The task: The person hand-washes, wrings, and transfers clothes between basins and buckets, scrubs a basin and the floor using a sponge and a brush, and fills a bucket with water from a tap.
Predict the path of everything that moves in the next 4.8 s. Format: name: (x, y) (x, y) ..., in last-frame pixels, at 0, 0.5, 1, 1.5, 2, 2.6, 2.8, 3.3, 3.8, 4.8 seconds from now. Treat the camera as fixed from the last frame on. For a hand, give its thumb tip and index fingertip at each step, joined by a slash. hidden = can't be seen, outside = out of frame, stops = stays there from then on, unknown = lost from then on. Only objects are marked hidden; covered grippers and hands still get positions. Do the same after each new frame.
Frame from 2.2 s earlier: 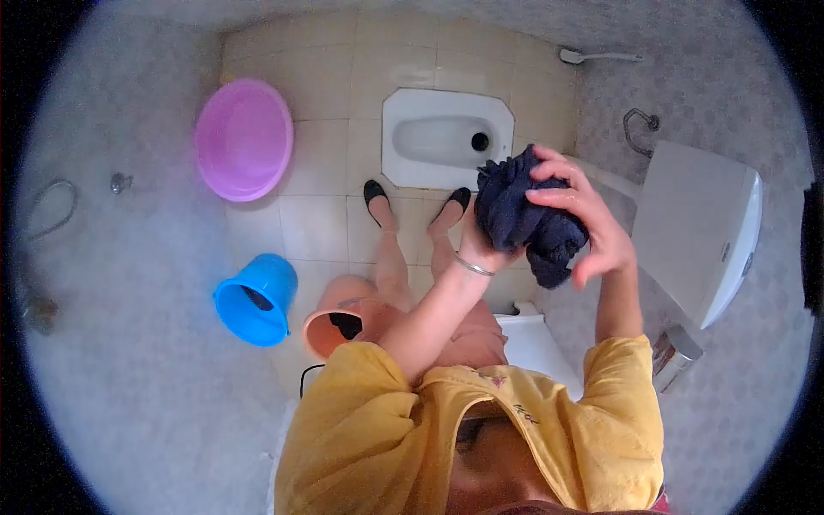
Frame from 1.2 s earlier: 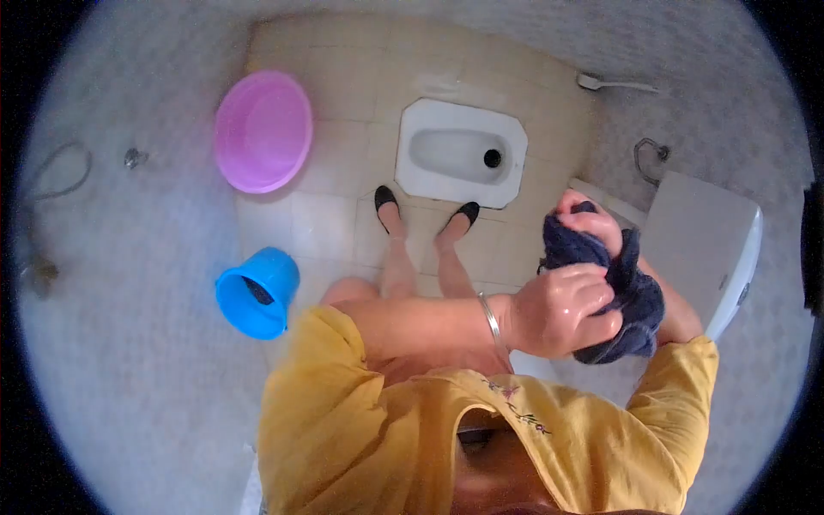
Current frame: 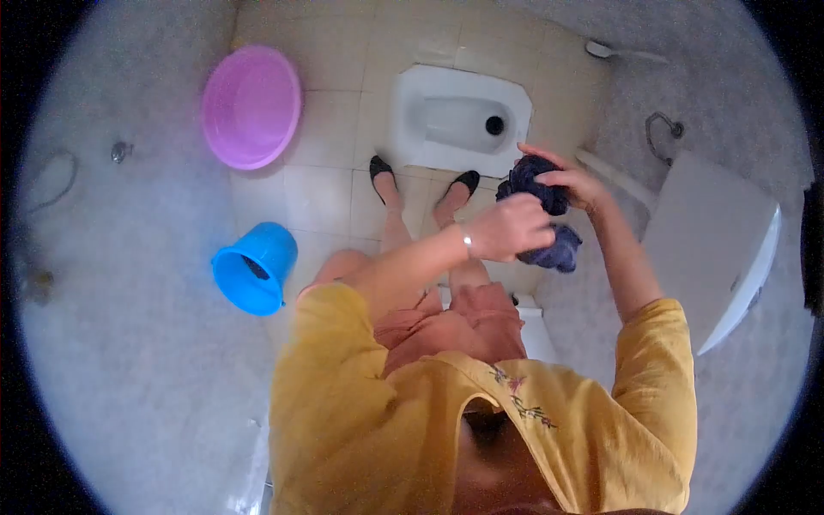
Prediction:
dark navy wet cloth: (538, 209) (475, 165) (505, 95) (329, 30) (147, 11) (155, 20) (145, 37) (200, 61) stops
orange plastic bucket: (340, 267) (340, 267) (340, 267) (340, 267) (340, 267) (340, 267) (340, 267) (340, 267) (315, 314) (286, 268)
black garment: (341, 297) (341, 297) (341, 297) (341, 297) (341, 297) (341, 297) (341, 297) (341, 297) (341, 297) (332, 249)
left hand: (524, 241)/(544, 232) (421, 129)/(424, 120) (341, 155)/(353, 155) (240, 258)/(249, 255) (260, 301)/(267, 302) (336, 292)/(348, 293) (338, 290)/(351, 289) (341, 302)/(352, 301) (360, 308)/(374, 298) (338, 289)/(342, 286)
right hand: (539, 176)/(523, 150) (533, 203)/(530, 150) (575, 90)/(583, 27) (347, 11)/outside unknown

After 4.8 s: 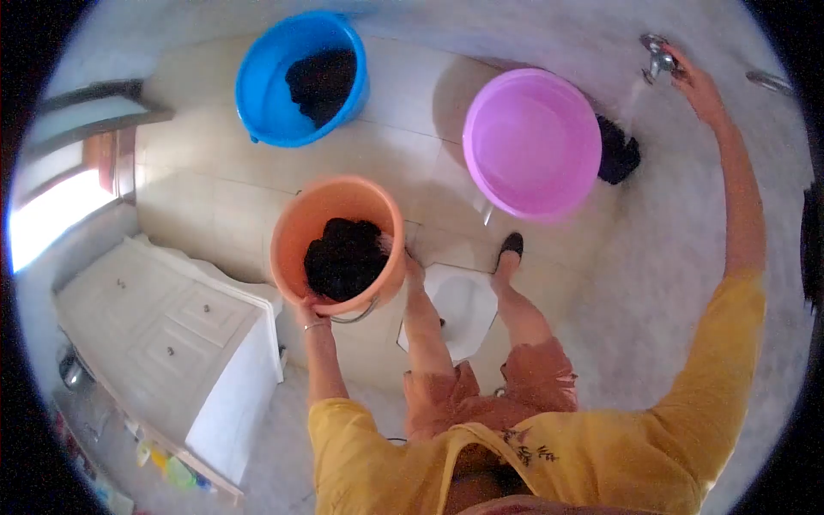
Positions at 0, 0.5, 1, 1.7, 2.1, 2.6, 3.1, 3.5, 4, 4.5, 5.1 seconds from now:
orange plastic bucket: (339, 246) (398, 265) (473, 333) (463, 269) (450, 296) (459, 329) (436, 300) (430, 309) (434, 297) (451, 311) (473, 314)
small chrome tap handle: (662, 54) (666, 65) hidden hidden hidden (678, 70) hidden hidden hidden hidden hidden
black garment: (345, 259) (376, 267) (427, 302) (674, 299) (544, 145) (536, 156) stops
dark navy garment with label: hidden hidden (511, 293) (485, 274) (460, 303) (462, 336) (607, 240) (606, 186) (578, 211) (551, 210) (582, 239)
maroon garment: hidden hidden hidden (425, 234) (411, 257) (448, 272) (408, 267) (399, 276) (403, 263) (420, 267) (477, 269)
pale pink garment: hidden hidden hidden hidden hidden hidden (421, 308) (419, 313) (431, 300) (433, 308) (437, 305)
left hand: (308, 292)/(304, 281) (347, 315)/(339, 301) (387, 363)/(384, 356) (402, 303)/(400, 297) (387, 331)/(385, 320) (393, 359)/(390, 351) (380, 330)/(376, 319) (365, 346)/(361, 338) (362, 340)/(356, 325) (381, 348)/(379, 334) (394, 360)/(390, 340)
right hand: (674, 76)/(667, 46) (672, 79)/(665, 51) (429, 276)/(423, 244) (708, 341)/(716, 304) (561, 187)/(556, 159) (469, 317)/(454, 289) (615, 243)/(617, 227) (622, 201)/(628, 198) (617, 197)/(621, 184) (570, 246)/(571, 224) (513, 280)/(509, 240)

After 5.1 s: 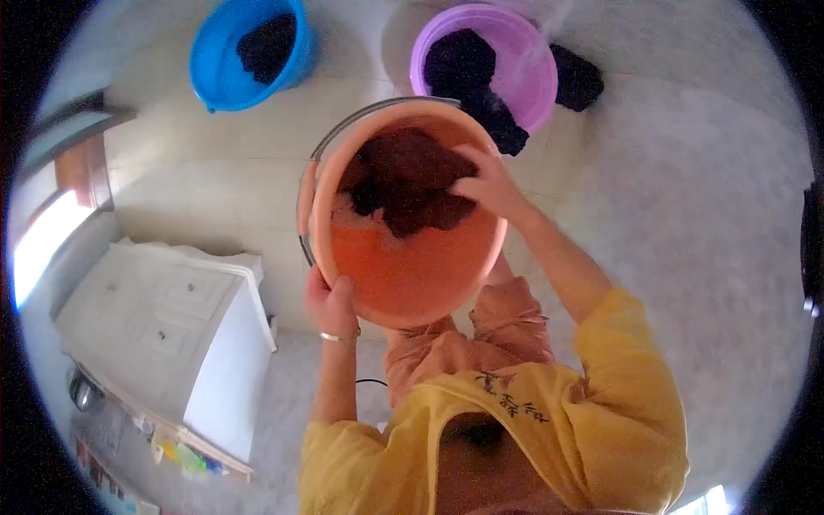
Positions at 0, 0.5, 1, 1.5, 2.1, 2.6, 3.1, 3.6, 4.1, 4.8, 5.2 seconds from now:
orange plastic bucket: (406, 212) (398, 211) (438, 231) (410, 205) (430, 223) (420, 202) (391, 206) (396, 190) (434, 201) (373, 184) (359, 202)
maroon garment: (415, 178) (545, 94) (508, 85) (508, 85) hidden hidden hidden hidden hidden hidden hidden
blue patterned garment: (366, 197) (366, 182) (417, 170) (530, 172) (513, 80) stops
pale pink garment: (383, 222) (385, 218) (411, 226) (396, 207) (403, 204) (443, 228) (535, 84) (491, 59) (468, 48) stops
white and mustard clothes bunch: (339, 214) (342, 200) (354, 193) (365, 187) (386, 179) (387, 163) (357, 195) (360, 172) (387, 177) (481, 159) (510, 85)
small black and beige cloth: hidden hidden hidden hidden hidden hidden hidden hidden hidden (379, 191) (365, 215)
left hand: (345, 280)/(340, 261) (343, 268)/(338, 252) (360, 301)/(359, 280) (351, 247)/(350, 238) (355, 293)/(349, 271) (362, 250)/(359, 253) (326, 250)/(321, 238) (331, 245)/(325, 232) (368, 292)/(363, 270) (320, 226)/(317, 216) (310, 239)/(305, 230)
right hand: (455, 187)/(448, 150) (557, 106)/(563, 90) (391, 194)/(385, 172) (559, 183)/(553, 148) (432, 196)/(424, 181) (469, 242)/(473, 218) (546, 99)/(556, 87) (521, 59)/(523, 35) (392, 203)/(373, 164) (513, 151)/(504, 129) (520, 91)/(526, 72)

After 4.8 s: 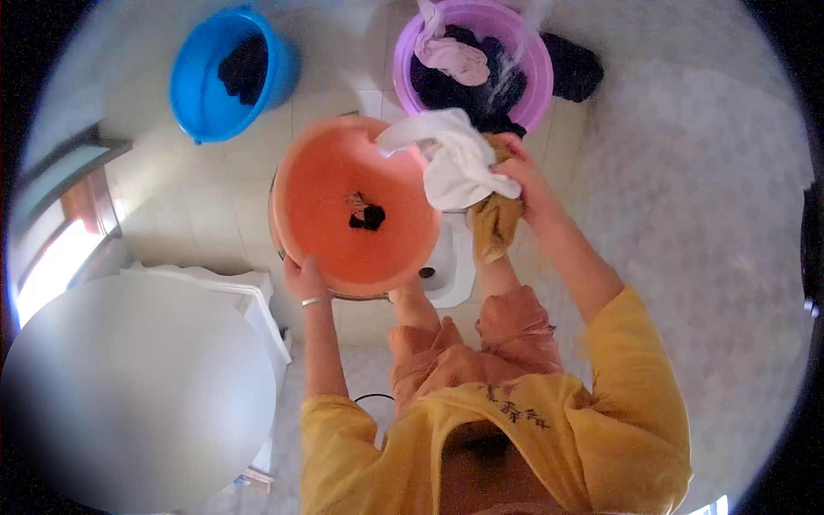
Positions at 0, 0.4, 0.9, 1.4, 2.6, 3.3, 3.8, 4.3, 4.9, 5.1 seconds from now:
orange plastic bucket: (358, 207) (346, 227) (417, 225) (386, 223) (538, 79) (546, 51) (542, 59) (540, 62) (551, 64) (541, 56)
white and mustard clothes bunch: (466, 174) (496, 84) (485, 64) (485, 64) hidden hidden hidden hidden hidden hidden
small black and beige cloth: (364, 214) (353, 239) (397, 200) (507, 99) hidden hidden hidden hidden hidden hidden
left hand: (308, 256)/(305, 245) (300, 269)/(295, 260) (339, 300)/(333, 285) (326, 248)/(325, 242) (535, 15)/(540, 27) (533, 21)/(536, 34) (523, 23)/(507, 34) (511, 23)/(498, 42) (521, 22)/(503, 34) (513, 19)/(498, 34)
right hand: (496, 166)/(487, 141) (506, 93)/(511, 70) (398, 213)/(387, 199) (489, 116)/(506, 93) (582, 318)/(582, 318) (583, 353)/(577, 356) (579, 351)/(579, 350) (582, 352)/(580, 352) (585, 350)/(582, 344) (583, 349)/(581, 342)

